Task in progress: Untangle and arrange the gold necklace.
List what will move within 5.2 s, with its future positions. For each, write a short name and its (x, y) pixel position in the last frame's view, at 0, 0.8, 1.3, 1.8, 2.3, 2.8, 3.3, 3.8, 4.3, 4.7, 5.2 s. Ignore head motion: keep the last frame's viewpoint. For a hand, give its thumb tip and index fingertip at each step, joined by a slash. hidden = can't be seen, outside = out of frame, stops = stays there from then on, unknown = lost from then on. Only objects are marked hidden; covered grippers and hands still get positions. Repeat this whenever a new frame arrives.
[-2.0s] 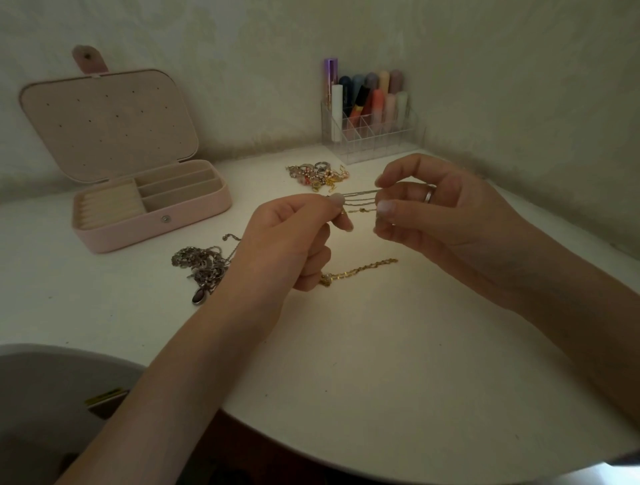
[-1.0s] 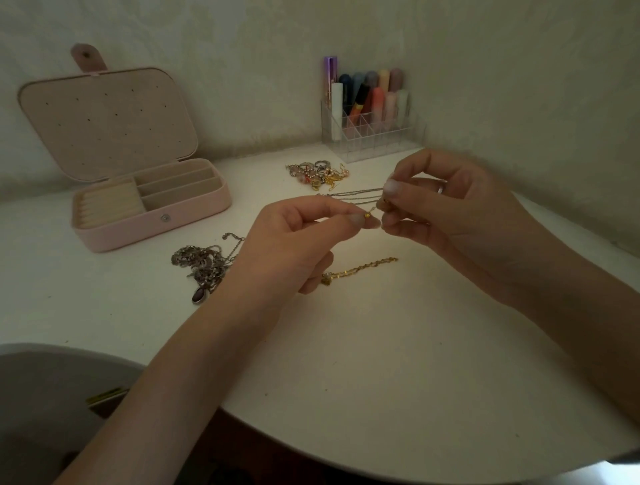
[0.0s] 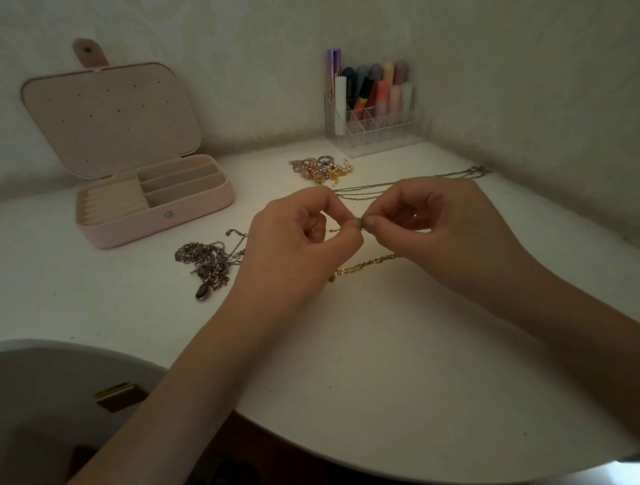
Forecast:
gold chain necklace with heart pendant: (358, 266) (381, 257) (381, 258) (376, 259) (374, 260) (369, 262) (367, 264) (370, 263) (364, 265) (366, 263) (368, 261)
left hand: (357, 221)/(352, 235) (358, 250)/(352, 248) (372, 225)/(365, 225) (367, 219)/(359, 220) (366, 217)/(360, 216) (360, 213)/(356, 222) (355, 208)/(355, 219) (359, 206)/(355, 215) (352, 200)/(350, 217) (355, 201)/(351, 218) (357, 208)/(350, 217)
right hand: (361, 221)/(360, 225) (369, 234)/(364, 241) (371, 235)/(373, 241) (373, 208)/(367, 211) (370, 227)/(370, 230) (363, 216)/(359, 222) (356, 219)/(350, 214) (368, 211)/(373, 214) (361, 208)/(363, 212) (360, 216)/(355, 216) (364, 221)/(367, 230)

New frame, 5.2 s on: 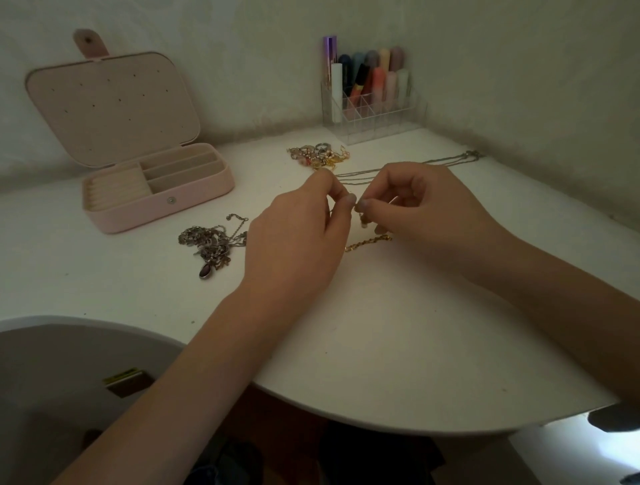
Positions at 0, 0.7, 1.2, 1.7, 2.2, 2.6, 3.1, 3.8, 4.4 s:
left hand: (350, 189)/(345, 198) (356, 200)/(351, 208) (357, 209)/(355, 215) (363, 202)/(368, 208) (354, 201)/(360, 205) (356, 202)/(363, 209) (355, 199)/(358, 205) (360, 202)/(360, 210) (352, 198)/(360, 206)
right hand: (357, 202)/(361, 210) (362, 207)/(363, 210) (365, 210)/(364, 211) (366, 197)/(363, 199) (367, 198)/(366, 199) (369, 200)/(368, 202) (365, 197)/(362, 197) (367, 203)/(367, 203) (371, 201)/(369, 199)

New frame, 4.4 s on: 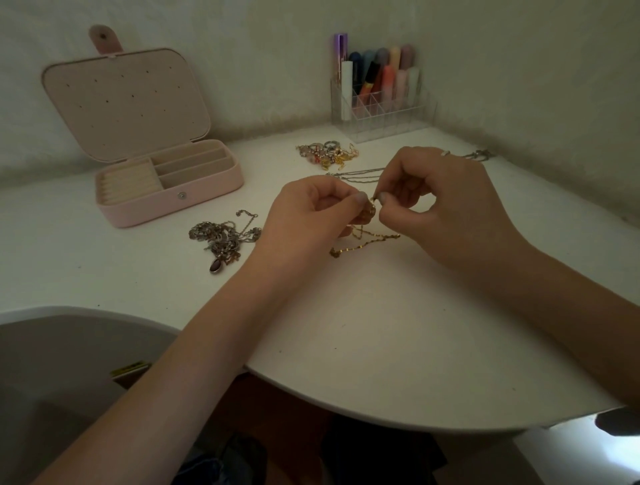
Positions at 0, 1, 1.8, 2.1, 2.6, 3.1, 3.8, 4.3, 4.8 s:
gold chain necklace with heart pendant: (363, 233) (367, 233) (365, 233) (364, 232) (369, 234) (367, 233) (368, 235) (378, 239) (374, 236)
left hand: (363, 196)/(370, 204) (359, 191)/(369, 201) (366, 191)/(368, 197) (366, 194)/(367, 203) (368, 200)/(367, 207) (364, 197)/(364, 204) (368, 201)/(366, 205) (369, 214)/(372, 213) (363, 206)/(367, 211)
right hand: (381, 199)/(380, 197) (381, 195)/(378, 194) (372, 187)/(362, 183) (372, 194)/(362, 193) (375, 202)/(374, 201) (372, 197)/(371, 203) (375, 207)/(374, 214) (378, 211)/(378, 216) (379, 198)/(378, 206)

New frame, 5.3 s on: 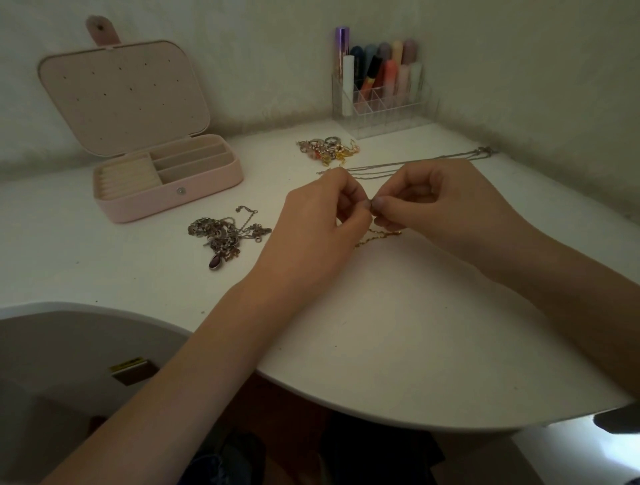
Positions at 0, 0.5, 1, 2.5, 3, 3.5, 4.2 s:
right hand: (373, 203)/(371, 207) (377, 203)/(377, 206) (376, 196)/(374, 200) (380, 200)/(379, 200) (382, 193)/(382, 193) (383, 194)/(381, 195) (368, 189)/(361, 187)

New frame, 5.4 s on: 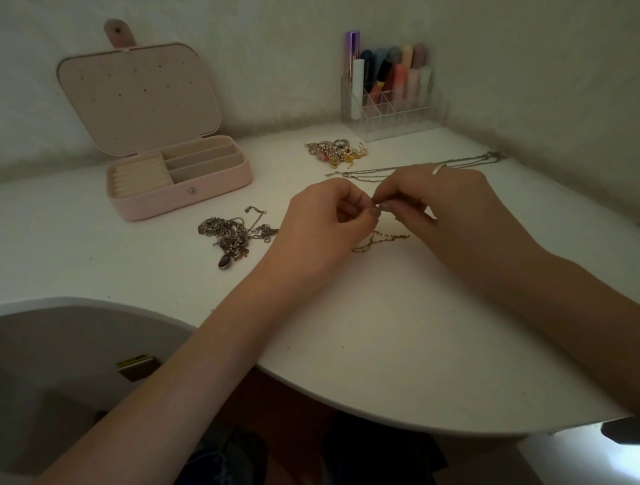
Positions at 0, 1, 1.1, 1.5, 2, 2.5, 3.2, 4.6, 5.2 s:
left hand: (376, 208)/(376, 214) (378, 215)/(379, 220) (373, 207)/(377, 220) (357, 181)/(363, 208) (377, 202)/(369, 187) (373, 193)/(383, 178) (369, 200)/(372, 199) (373, 185)/(383, 188) (368, 189)/(374, 195)
right hand: (384, 200)/(375, 201) (391, 207)/(387, 209) (393, 205)/(388, 207) (394, 196)/(391, 200) (388, 196)/(386, 204) (388, 192)/(388, 196) (390, 202)/(390, 206) (382, 188)/(383, 182) (386, 187)/(374, 181)

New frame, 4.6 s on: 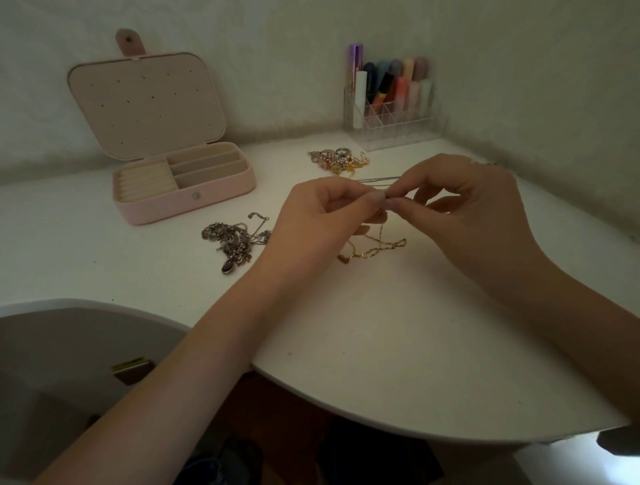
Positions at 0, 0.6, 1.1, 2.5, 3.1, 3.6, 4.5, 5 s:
left hand: (375, 195)/(384, 198) (370, 198)/(375, 204) (376, 200)/(379, 212) (372, 212)/(376, 215) (368, 210)/(371, 216) (368, 215)/(369, 217) (371, 206)/(374, 214) (368, 202)/(370, 208)
right hand: (384, 197)/(385, 192) (387, 197)/(376, 191) (389, 203)/(389, 205) (390, 207)/(387, 210) (383, 211)/(377, 207) (388, 214)/(383, 219) (392, 204)/(384, 209) (386, 198)/(377, 197)

